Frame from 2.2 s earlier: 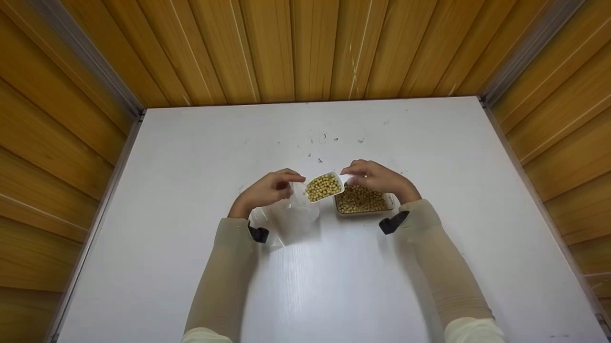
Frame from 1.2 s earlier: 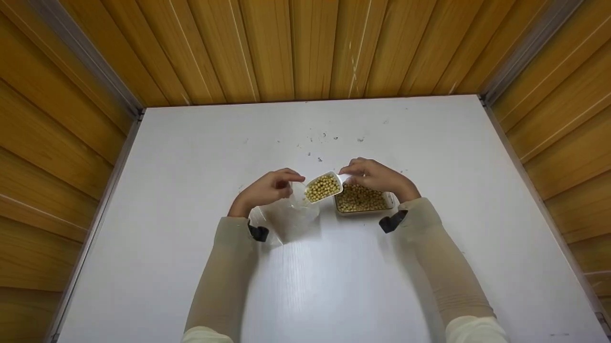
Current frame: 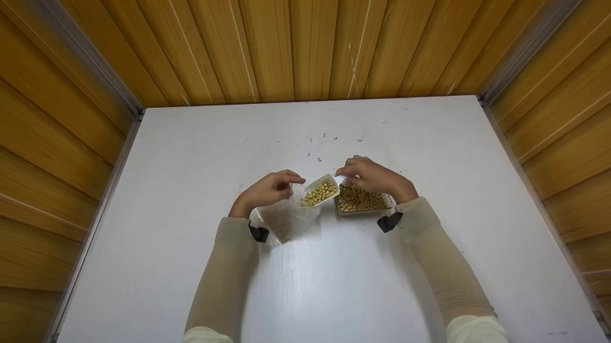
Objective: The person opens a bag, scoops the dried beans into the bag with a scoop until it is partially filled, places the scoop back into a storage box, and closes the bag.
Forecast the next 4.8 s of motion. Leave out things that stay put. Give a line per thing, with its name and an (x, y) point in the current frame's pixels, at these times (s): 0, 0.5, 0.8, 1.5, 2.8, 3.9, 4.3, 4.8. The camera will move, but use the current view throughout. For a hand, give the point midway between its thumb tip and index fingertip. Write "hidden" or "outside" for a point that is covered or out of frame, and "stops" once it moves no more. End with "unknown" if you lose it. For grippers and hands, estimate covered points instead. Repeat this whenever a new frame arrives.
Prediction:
white plastic scoop: (322, 190) (322, 191) (322, 190) (339, 179) (376, 182) (379, 186) stops
right hand: (345, 184) (343, 185) (344, 185) (362, 178) (397, 179) (398, 185) (394, 188) (394, 189)

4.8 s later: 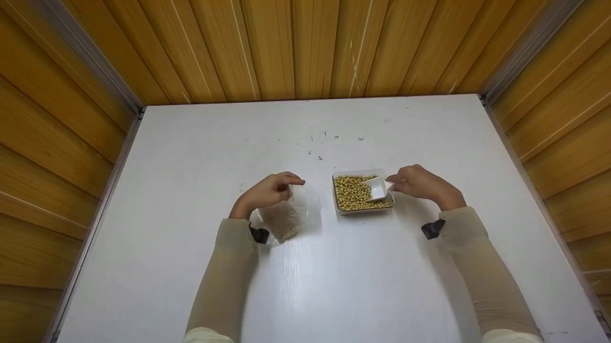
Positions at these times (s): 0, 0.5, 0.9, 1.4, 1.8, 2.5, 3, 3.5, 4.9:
white plastic scoop: (377, 188) (375, 189) (371, 189) (370, 189) (369, 189) (366, 190) stops
right hand: (395, 188) (391, 189) (387, 189) (385, 191) (386, 192) (383, 192) stops

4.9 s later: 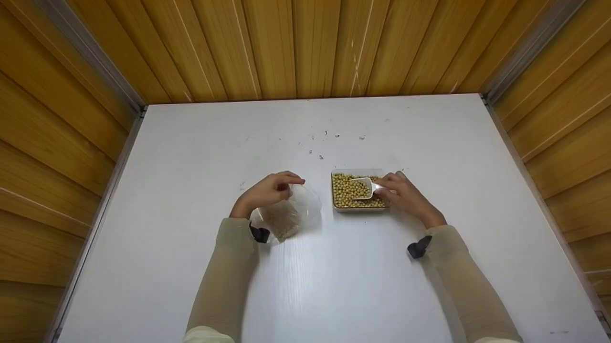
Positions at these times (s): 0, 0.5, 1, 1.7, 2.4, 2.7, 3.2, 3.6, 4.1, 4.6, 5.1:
white plastic scoop: (363, 189) (362, 189) (361, 189) (362, 188) (362, 188) (362, 188) (362, 187) (360, 186) (360, 184) (357, 180) (352, 179)

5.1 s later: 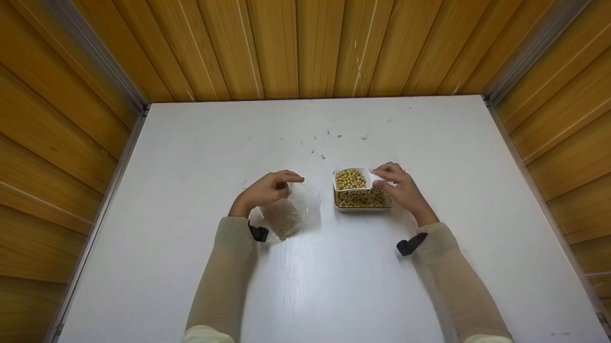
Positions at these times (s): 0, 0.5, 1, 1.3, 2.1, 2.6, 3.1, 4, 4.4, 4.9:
white plastic scoop: (354, 179) (345, 181) (337, 183) (332, 182) (326, 185) stops
right hand: (377, 182) (368, 182) (360, 183) (355, 183) (347, 182) stops

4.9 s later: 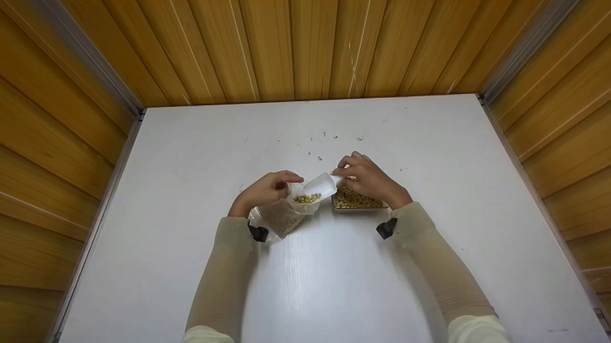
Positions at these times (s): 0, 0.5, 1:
white plastic scoop: (320, 188) (324, 184) (339, 176)
right hand: (340, 183) (343, 180) (359, 175)

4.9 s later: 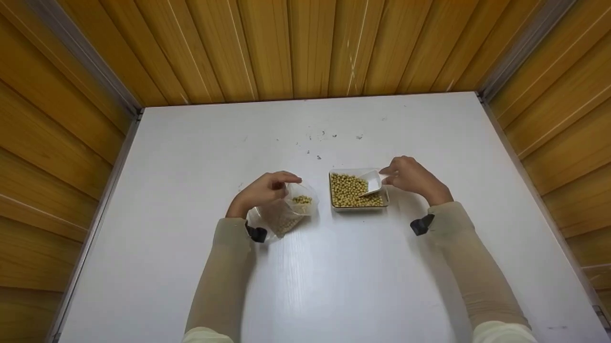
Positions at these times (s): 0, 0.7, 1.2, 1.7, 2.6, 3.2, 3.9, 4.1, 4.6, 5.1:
white plastic scoop: (370, 183) (366, 184) (365, 184) (361, 186) (356, 186) stops
right hand: (387, 181) (382, 183) (380, 184) (376, 186) (371, 185) (373, 186) stops

